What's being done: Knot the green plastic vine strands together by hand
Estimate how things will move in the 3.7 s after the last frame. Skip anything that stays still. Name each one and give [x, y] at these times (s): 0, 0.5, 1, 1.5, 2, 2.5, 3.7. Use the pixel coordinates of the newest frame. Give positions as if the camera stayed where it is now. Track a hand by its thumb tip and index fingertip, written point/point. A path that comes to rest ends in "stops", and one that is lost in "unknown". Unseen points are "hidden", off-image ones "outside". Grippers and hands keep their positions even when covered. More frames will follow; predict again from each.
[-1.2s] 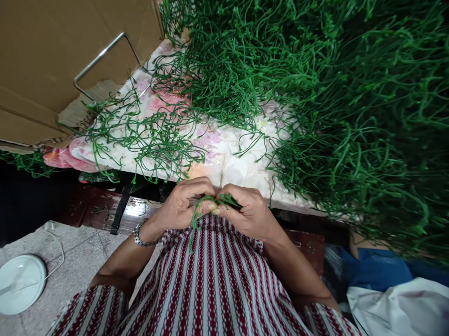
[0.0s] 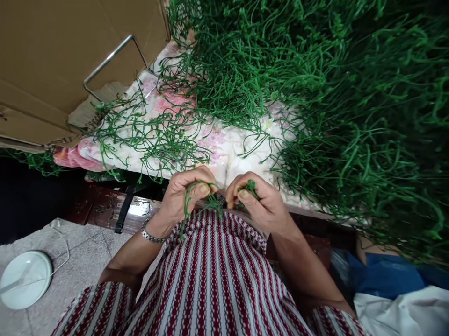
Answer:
small bunch of green plastic vine strands: [216, 198] [221, 195] [223, 196] [223, 203] [225, 208] [236, 198] [225, 197]
left hand: [211, 187]/[216, 190] [216, 181]/[220, 182] [221, 188]/[218, 190] [228, 199]/[209, 207] [222, 187]/[213, 206] [200, 176]/[200, 190] [206, 180]/[209, 185]
right hand: [240, 190]/[236, 195] [221, 195]/[221, 198] [220, 200]/[222, 201] [218, 206]/[229, 211] [224, 195]/[227, 204] [284, 178]/[273, 185] [238, 199]/[237, 201]

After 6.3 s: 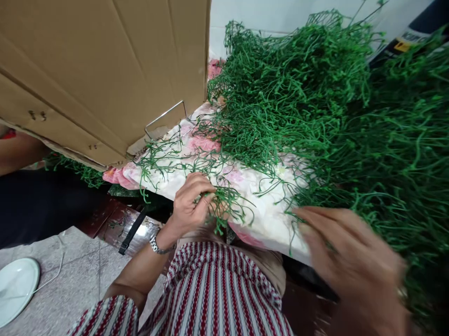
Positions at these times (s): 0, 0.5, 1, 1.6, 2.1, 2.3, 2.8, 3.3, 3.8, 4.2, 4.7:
tangled bunch of green plastic vine strands: [223, 203] [237, 212] [263, 203] [252, 224] [328, 244] [322, 237] [308, 221] [254, 242] [242, 232] [258, 240] [257, 240]
left hand: [211, 191]/[215, 191] [211, 196]/[219, 183] [173, 161]/[173, 152] [220, 201]/[235, 197] [211, 188]/[224, 178] [210, 189]/[226, 181] [215, 199]/[225, 187] [193, 216]/[211, 189] [236, 227]/[236, 227] [252, 246]/[256, 245] [228, 245]/[239, 240]
right hand: [288, 235]/[282, 221] [254, 213]/[250, 211] [287, 206]/[285, 207] [273, 222]/[269, 218] [353, 243]/[334, 220] unknown

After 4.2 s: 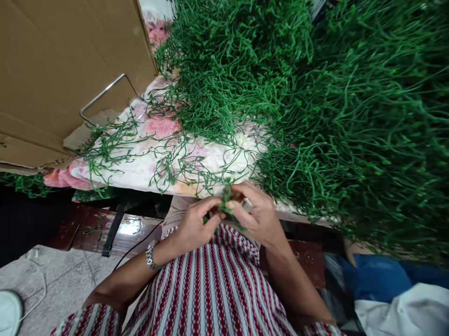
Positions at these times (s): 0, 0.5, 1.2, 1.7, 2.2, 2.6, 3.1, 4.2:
tangled bunch of green plastic vine strands: [224, 205] [221, 205] [223, 206] [225, 203] [240, 212] [238, 220] [215, 212] [223, 209]
left hand: [221, 212]/[225, 211] [193, 216]/[203, 209] [183, 185]/[194, 172] [186, 167]/[188, 154] [178, 174]/[186, 167] [216, 196]/[218, 203] [206, 191]/[210, 185] [214, 205]/[219, 198]
right hand: [228, 200]/[227, 192] [234, 204]/[235, 204] [241, 204]/[239, 203] [238, 219]/[232, 217] [261, 218]/[260, 219] [253, 232]/[250, 232] [228, 236]/[212, 231] [223, 210]/[225, 208]

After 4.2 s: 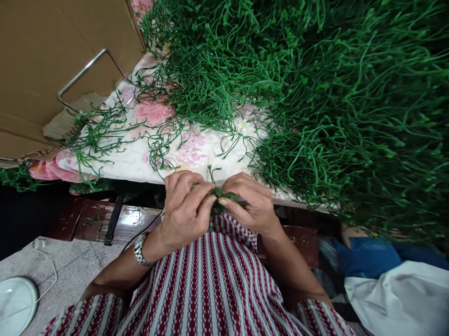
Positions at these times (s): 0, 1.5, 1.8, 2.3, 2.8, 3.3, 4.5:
tangled bunch of green plastic vine strands: [220, 199] [209, 212] [208, 212] [208, 208] [205, 229] [214, 206] [209, 211]
left hand: [210, 195]/[215, 188] [211, 197]/[218, 200] [210, 199]/[216, 200] [203, 203]/[203, 215] [217, 217]/[213, 227] [207, 200]/[210, 199] [202, 201]/[210, 199]
right hand: [220, 200]/[222, 198] [214, 207]/[212, 190] [216, 203]/[211, 191] [224, 206]/[219, 210] [222, 213]/[219, 225] [208, 204]/[209, 199] [203, 211]/[207, 209]

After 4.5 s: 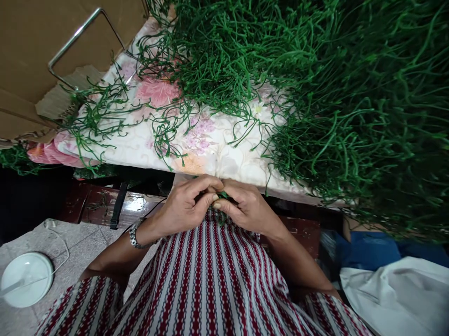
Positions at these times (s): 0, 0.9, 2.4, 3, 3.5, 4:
tangled bunch of green plastic vine strands: [220, 203] [212, 197] [201, 193] [218, 189] [221, 190] [216, 198]
left hand: [213, 193]/[222, 191] [213, 185]/[213, 195] [209, 167]/[213, 177] [207, 183]/[213, 177] [209, 189]/[219, 185] [212, 193]/[207, 200]
right hand: [214, 203]/[217, 201] [249, 195]/[241, 199] [260, 181]/[249, 178] [221, 190]/[220, 187] [220, 190]/[221, 188] [214, 196]/[216, 187]

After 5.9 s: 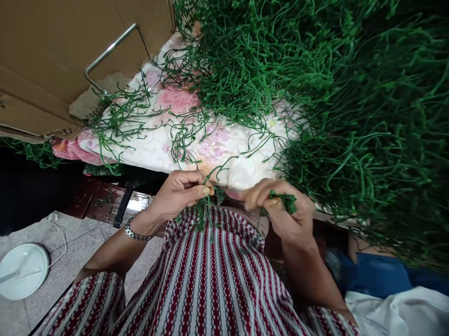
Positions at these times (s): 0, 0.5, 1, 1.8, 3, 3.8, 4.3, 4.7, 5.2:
tangled bunch of green plastic vine strands: [209, 198] [219, 200] [222, 202] [221, 213] [217, 201] [205, 195] [217, 190] [209, 189] [216, 189]
left hand: [213, 188]/[206, 195] [218, 187]/[211, 192] [224, 192]/[219, 193] [215, 218]/[206, 222] [211, 181]/[205, 184] [208, 180]/[204, 183] [220, 167]/[211, 171] [220, 165]/[215, 174] [207, 188]/[215, 188]
right hand: [267, 202]/[259, 204] [211, 203]/[220, 206] [220, 202]/[227, 208] [217, 219]/[223, 225] [210, 210]/[215, 214] [368, 144]/[422, 108] [413, 182]/[392, 154] [215, 198]/[209, 195] [228, 191]/[223, 194]

